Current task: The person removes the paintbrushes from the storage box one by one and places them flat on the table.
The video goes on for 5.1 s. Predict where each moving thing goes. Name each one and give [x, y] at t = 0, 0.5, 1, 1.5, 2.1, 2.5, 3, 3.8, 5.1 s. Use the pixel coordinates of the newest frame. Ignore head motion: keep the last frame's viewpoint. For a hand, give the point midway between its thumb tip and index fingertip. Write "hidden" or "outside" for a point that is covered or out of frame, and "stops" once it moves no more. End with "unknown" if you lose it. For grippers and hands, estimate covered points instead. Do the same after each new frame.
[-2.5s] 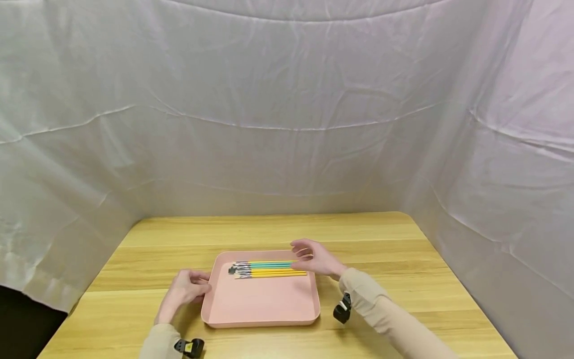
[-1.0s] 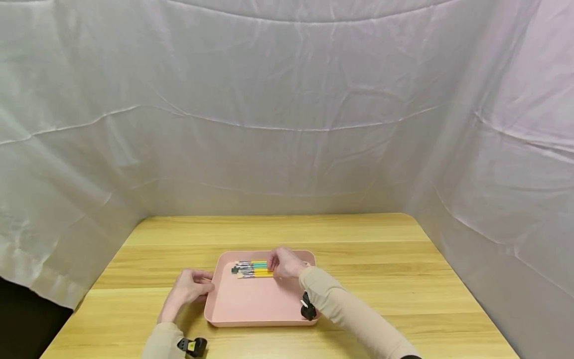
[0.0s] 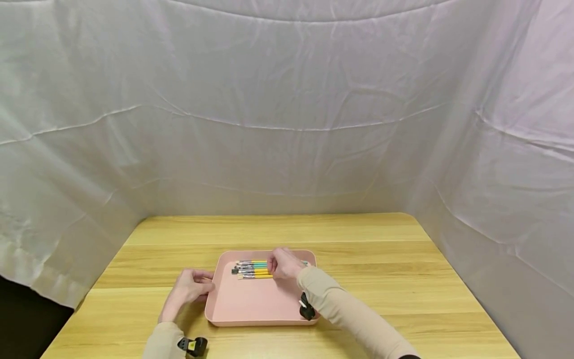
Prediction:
yellow paintbrush with pale bristles: [273, 276] [273, 278] [273, 277] [272, 278] [273, 279] [276, 274] [286, 271] [298, 264] [333, 268]
right hand: [277, 273] [276, 274] [274, 275] [271, 278] [272, 279] [274, 275] [280, 267] [297, 255] [334, 262]

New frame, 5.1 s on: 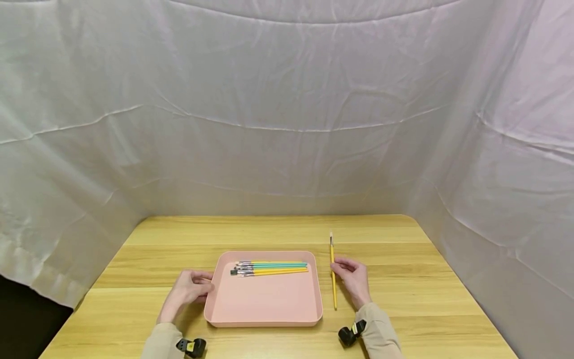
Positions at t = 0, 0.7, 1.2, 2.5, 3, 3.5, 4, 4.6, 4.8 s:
right hand: [334, 263] [331, 268] [330, 270] [329, 269] [331, 263] [317, 258] [293, 260] [276, 264] [272, 267]

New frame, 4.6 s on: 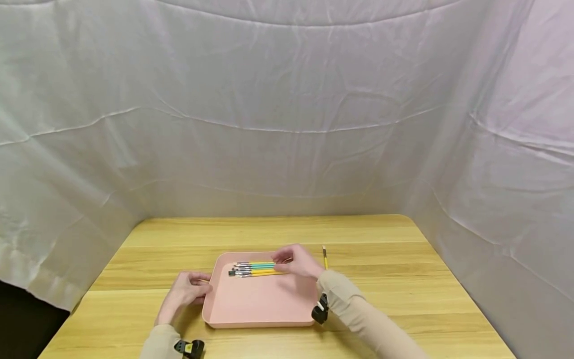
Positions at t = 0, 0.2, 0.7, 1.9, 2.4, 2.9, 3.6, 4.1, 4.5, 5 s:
right hand: [274, 264] [270, 267] [267, 274] [268, 271] [269, 271] [271, 272] [270, 275] stops

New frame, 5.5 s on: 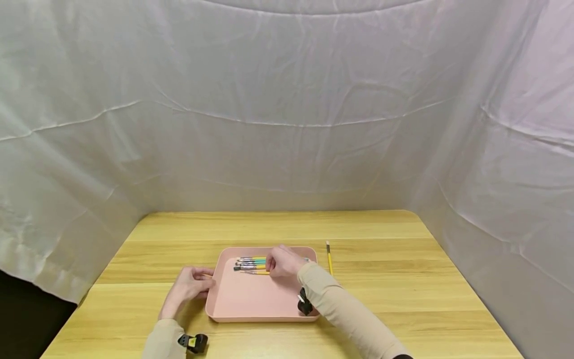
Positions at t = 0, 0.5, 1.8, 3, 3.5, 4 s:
yellow paintbrush with pale bristles: [274, 274] [276, 275] [278, 271] [302, 260] [318, 257] [334, 262]
right hand: [272, 271] [270, 274] [271, 268] [300, 250] [318, 247] [333, 253]

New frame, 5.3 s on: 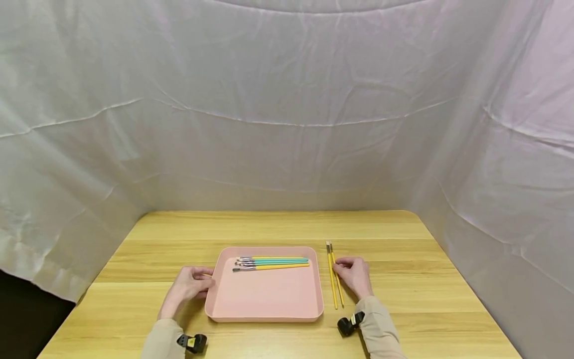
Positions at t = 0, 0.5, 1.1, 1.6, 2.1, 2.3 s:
right hand: [336, 264] [336, 265] [336, 264] [337, 257] [317, 251] [307, 252]

